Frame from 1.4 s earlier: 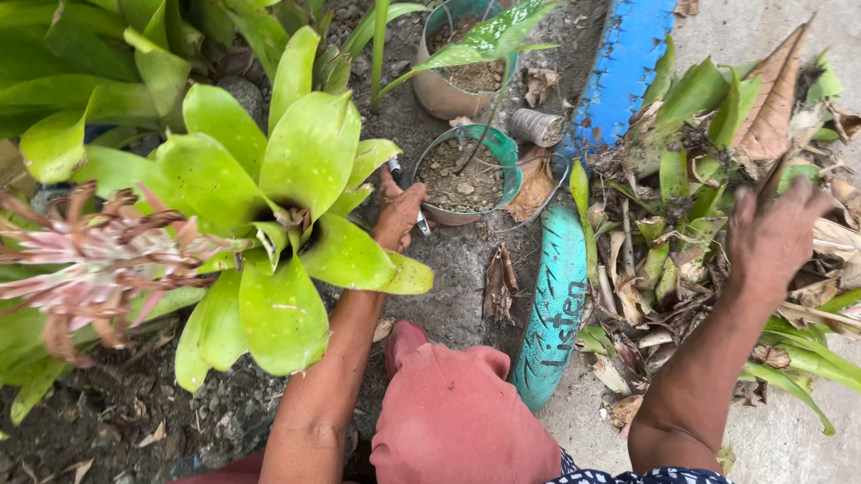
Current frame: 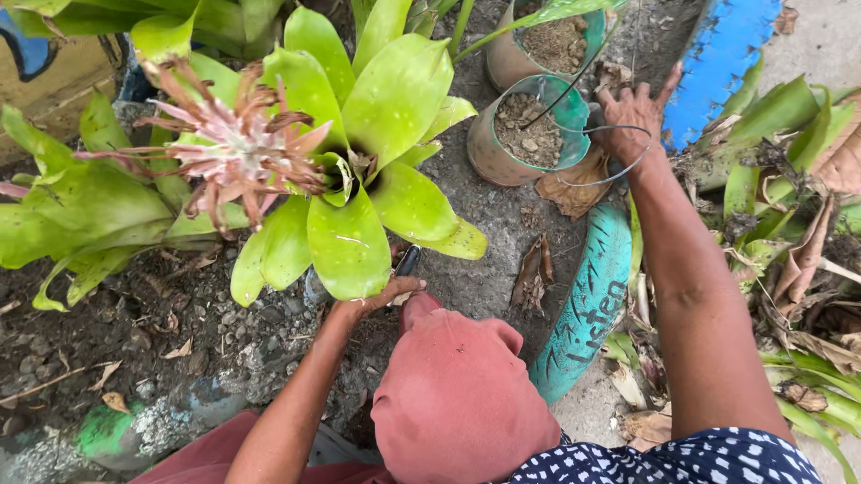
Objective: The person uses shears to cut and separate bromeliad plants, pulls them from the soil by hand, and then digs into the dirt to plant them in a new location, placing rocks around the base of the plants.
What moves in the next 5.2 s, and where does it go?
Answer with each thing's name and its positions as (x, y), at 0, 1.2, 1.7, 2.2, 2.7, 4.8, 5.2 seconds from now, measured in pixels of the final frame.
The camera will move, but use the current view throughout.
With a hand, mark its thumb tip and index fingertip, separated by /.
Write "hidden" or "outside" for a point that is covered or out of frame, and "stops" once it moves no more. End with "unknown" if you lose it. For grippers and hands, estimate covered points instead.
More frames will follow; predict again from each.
pruning shears: (406, 262) (410, 256) (412, 250) (414, 245) (407, 243) (413, 264) (249, 300)
small cup of soil: (597, 118) (510, 109) (516, 107) (564, 140) stops
left hand: (418, 289)/(402, 250) (418, 284)/(410, 291) (417, 286)/(410, 273) (425, 272)/(419, 276) (412, 281)/(407, 287) (398, 293)/(388, 268) (244, 336)/(240, 309)
right hand: (603, 122)/(609, 103) (525, 128)/(509, 82) (548, 117)/(557, 90) (566, 131)/(563, 134) (596, 126)/(591, 124) (733, 236)/(784, 213) (424, 290)/(409, 244)

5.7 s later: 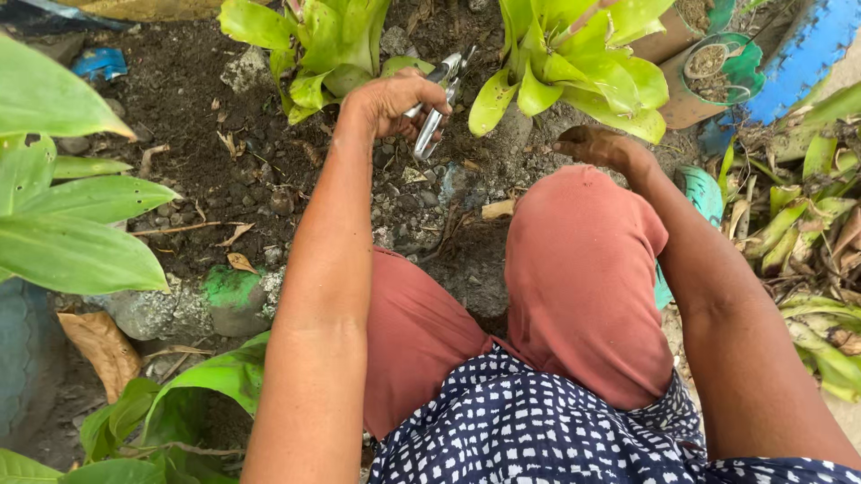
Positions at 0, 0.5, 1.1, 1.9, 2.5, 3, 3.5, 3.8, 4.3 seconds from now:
pruning shears: (437, 101) (407, 81) (406, 128) (403, 194) (544, 22) (441, 32) (454, 63) (445, 56) (411, 36)
large bromeliad with pink flower: (565, 65) (560, 25) (419, 30) (428, 42) (365, 150) stops
ragged bromeliad with withered leaves: hidden hidden outside outside outside outside outside outside (592, 27)
left hand: (444, 106)/(439, 101) (420, 111)/(400, 81) (430, 142)/(407, 97) (409, 212)/(379, 168) (597, 109)/(500, 29) (477, 68)/(431, 49) (490, 110)/(446, 56) (482, 98)/(432, 52) (446, 64)/(409, 68)
right hand: (558, 149)/(563, 139) (568, 53)/(554, 39) (483, 77)/outside (473, 75)/(464, 1) (445, 108)/(438, 45) (473, 91)/(452, 62) (476, 60)/(471, 43) (475, 65)/(474, 50) (477, 59)/(481, 59)

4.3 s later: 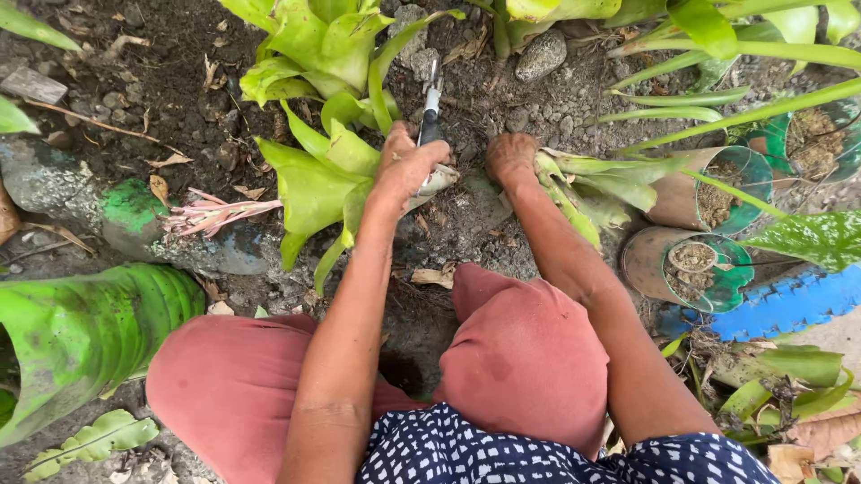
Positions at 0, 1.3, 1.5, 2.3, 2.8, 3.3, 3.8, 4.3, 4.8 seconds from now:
pruning shears: (430, 108) (434, 135) (438, 137) (433, 150) (443, 143) (437, 148) (439, 150) (436, 148) (458, 151)
ragged bromeliad with withered leaves: (599, 186) (611, 151) (615, 134) (601, 170) (596, 170) (605, 166) (606, 163) (608, 163) (606, 182)
left hand: (445, 149)/(417, 130) (440, 129)/(434, 141) (443, 124)/(438, 141) (450, 155)/(444, 160) (437, 166)/(430, 162) (417, 167)/(417, 165) (445, 153)/(442, 159) (440, 157)/(434, 159) (452, 161)/(443, 158)
right hand: (497, 149)/(502, 151) (504, 153)/(508, 160) (501, 151)/(520, 157) (499, 161)/(498, 151) (499, 160)/(499, 151) (492, 160)/(504, 157) (490, 161)/(502, 158) (494, 157)/(504, 146) (496, 169)/(507, 181)

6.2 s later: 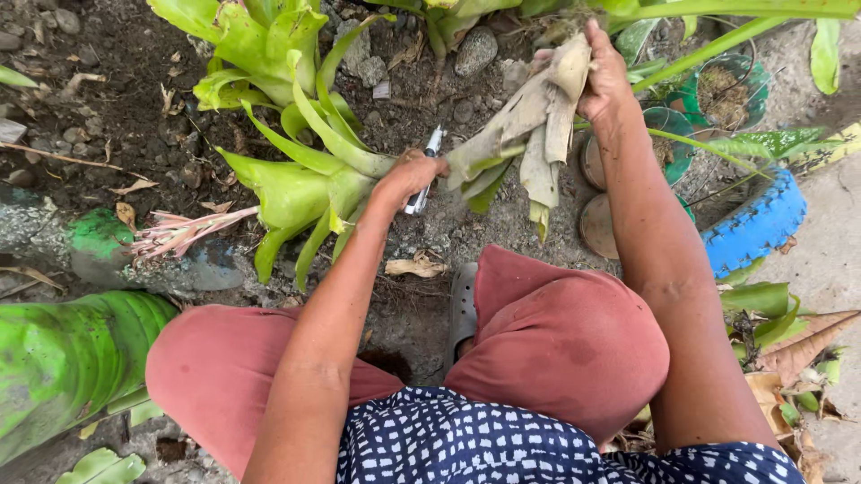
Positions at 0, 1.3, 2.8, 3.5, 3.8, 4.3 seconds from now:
pruning shears: (426, 167) (460, 152) (438, 168) (441, 156) (438, 153) (439, 161)
ragged bromeliad with withered leaves: (545, 108) (557, 90) hidden hidden hidden hidden
short brown stem piece: hidden hidden hidden (459, 114) (516, 60) hidden
left hand: (445, 169)/(438, 177) (468, 142)/(476, 147) (455, 174)/(448, 176) (458, 169)/(448, 169) (455, 156)/(447, 158) (456, 158)/(449, 163)
right hand: (593, 26)/(565, 41) (582, 83)/(554, 78) (544, 140)/(538, 149) (473, 142)/(478, 123) (528, 102)/(529, 92) (782, 33)/(770, 24)

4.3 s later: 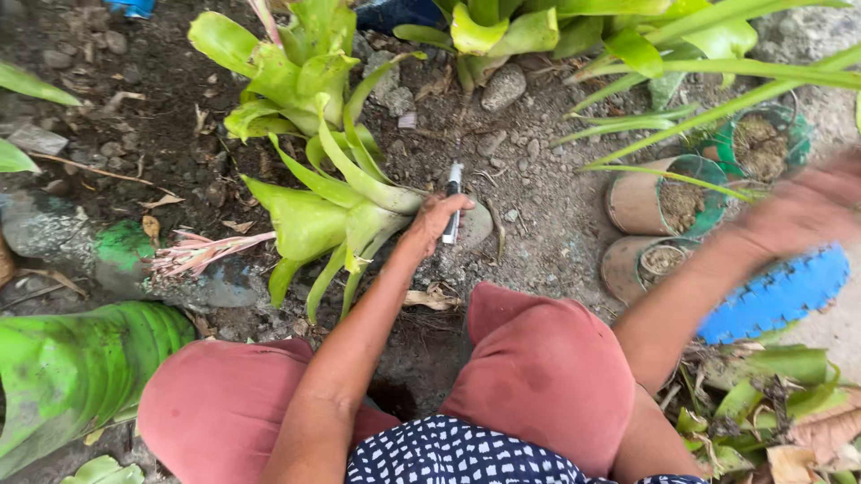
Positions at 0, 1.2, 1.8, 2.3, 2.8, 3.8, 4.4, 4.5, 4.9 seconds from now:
pruning shears: (452, 198) (449, 182) (455, 194) (454, 190) (452, 185) (399, 158) (400, 151) (405, 153) (453, 174)
speckled oval rock: (503, 87) (542, 180) (575, 213) stops
bunch of dead bromeliad leaves: hidden hidden hidden (519, 92) (479, 156) (416, 66) (474, 127) (483, 133) (569, 161)
left hand: (469, 197)/(462, 199) (460, 195)/(460, 196) (468, 207)/(462, 207) (468, 201)/(460, 200) (463, 195)/(463, 196) (413, 170)/(420, 158) (406, 159)/(416, 147) (411, 157)/(420, 150) (466, 162)/(469, 171)
right hand: (811, 99)/(798, 89) (533, 199)/(550, 158) (473, 96)/(504, 55) (488, 99)/(489, 101) (492, 173)/(493, 174) (454, 49)/(450, 41) (469, 118)/(467, 137) (481, 139)/(485, 156) (565, 145)/(562, 144)

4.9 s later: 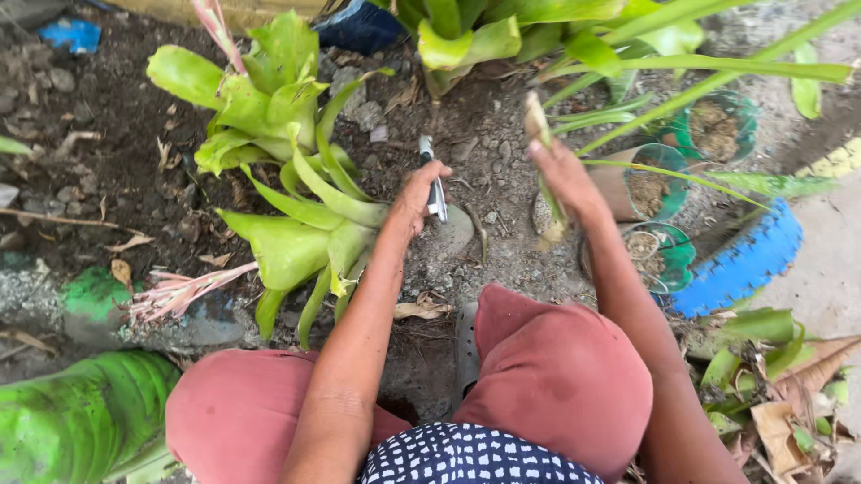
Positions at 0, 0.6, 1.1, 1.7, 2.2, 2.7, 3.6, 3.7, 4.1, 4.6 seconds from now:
pruning shears: (433, 181) (495, 189) (461, 185) (418, 181) (405, 183) (409, 195) (452, 134) (451, 121) (446, 114) (412, 167)
bunch of dead bromeliad leaves: (543, 161) outside hidden hidden hidden hidden hidden hidden hidden hidden
green bromeliad rosette: (455, 30) (455, 30) (455, 30) outside (441, 48) (418, 94) (429, 64) (425, 64) (419, 50) (415, 31)
left hand: (445, 169)/(449, 178) (509, 194)/(503, 200) (475, 185)/(469, 192) (436, 194)/(429, 194) (422, 189)/(417, 188) (423, 197)/(422, 201) (469, 147)/(433, 138) (464, 140)/(434, 135) (458, 134)/(435, 132) (427, 188)/(417, 190)
right hand: (537, 146)/(536, 145) outside (616, 181)/(621, 178) (447, 80)/(453, 62) (441, 95)/(441, 79) (476, 94)/(477, 92) (456, 52)/(449, 48) (460, 51)/(454, 46) (470, 66)/(469, 65) (440, 81)/(421, 86)

